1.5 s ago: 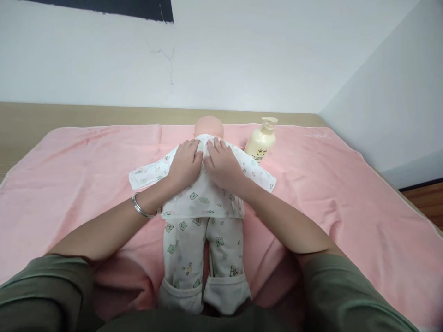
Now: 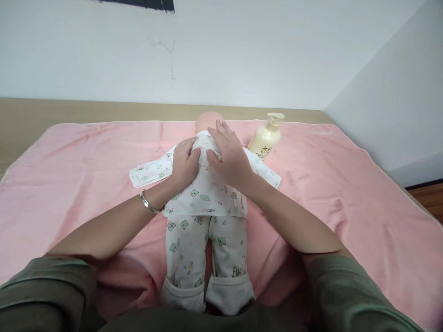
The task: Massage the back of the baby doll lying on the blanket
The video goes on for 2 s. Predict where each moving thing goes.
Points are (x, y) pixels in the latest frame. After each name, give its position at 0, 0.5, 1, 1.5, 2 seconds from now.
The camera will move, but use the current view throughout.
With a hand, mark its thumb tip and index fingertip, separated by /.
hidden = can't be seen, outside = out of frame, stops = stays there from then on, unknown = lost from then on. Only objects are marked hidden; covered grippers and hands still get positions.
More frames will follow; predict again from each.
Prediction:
right hand: (211, 150)/(204, 130) (207, 154)/(206, 138) (203, 159)/(200, 141) (236, 139)/(227, 108) (258, 104)/(261, 97)

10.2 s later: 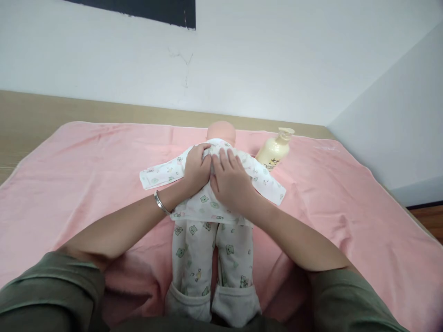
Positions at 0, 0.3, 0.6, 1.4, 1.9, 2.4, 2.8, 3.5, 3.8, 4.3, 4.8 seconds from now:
left hand: (207, 155)/(211, 146) (206, 153)/(211, 146) (208, 154)/(211, 146) (210, 155)/(212, 145) (212, 153)/(214, 153) (216, 163)/(217, 162) (213, 155)/(212, 152) (214, 157)/(213, 157) (214, 159)/(217, 163) (216, 164)/(218, 167) (210, 152)/(214, 147)
right hand: (212, 173)/(213, 153) (215, 164)/(207, 153) (218, 166)/(225, 149) (217, 160)/(220, 142) (218, 163)/(219, 148) (220, 155)/(225, 141) (219, 163)/(215, 152) (219, 160)/(220, 147) (219, 162)/(221, 149) (222, 155)/(225, 141) (217, 161)/(214, 147)

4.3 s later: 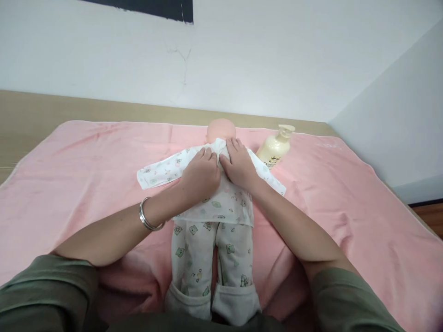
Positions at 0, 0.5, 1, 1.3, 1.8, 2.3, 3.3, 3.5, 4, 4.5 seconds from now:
left hand: (215, 163)/(217, 166) (209, 150)/(213, 146) (210, 151)/(214, 146) (211, 150)/(212, 151) (218, 162)/(222, 157) (216, 159)/(215, 151) unknown
right hand: (221, 153)/(224, 139) (216, 160)/(213, 146) (217, 156)/(220, 140) (215, 162)/(221, 146) (224, 153)/(222, 146) (222, 154)/(222, 144) (215, 169)/(217, 151) (222, 154)/(224, 142) (219, 163)/(212, 149) (222, 156)/(215, 141)

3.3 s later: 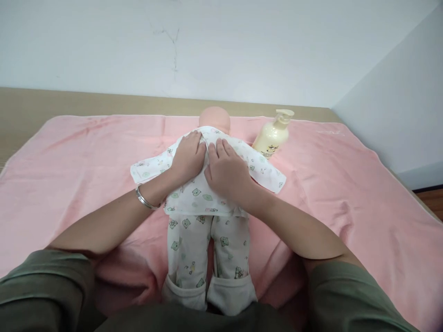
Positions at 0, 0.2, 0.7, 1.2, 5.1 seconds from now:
right hand: (209, 160)/(211, 142) (217, 144)/(218, 132) (213, 154)/(206, 139) (216, 146)/(208, 131) unknown

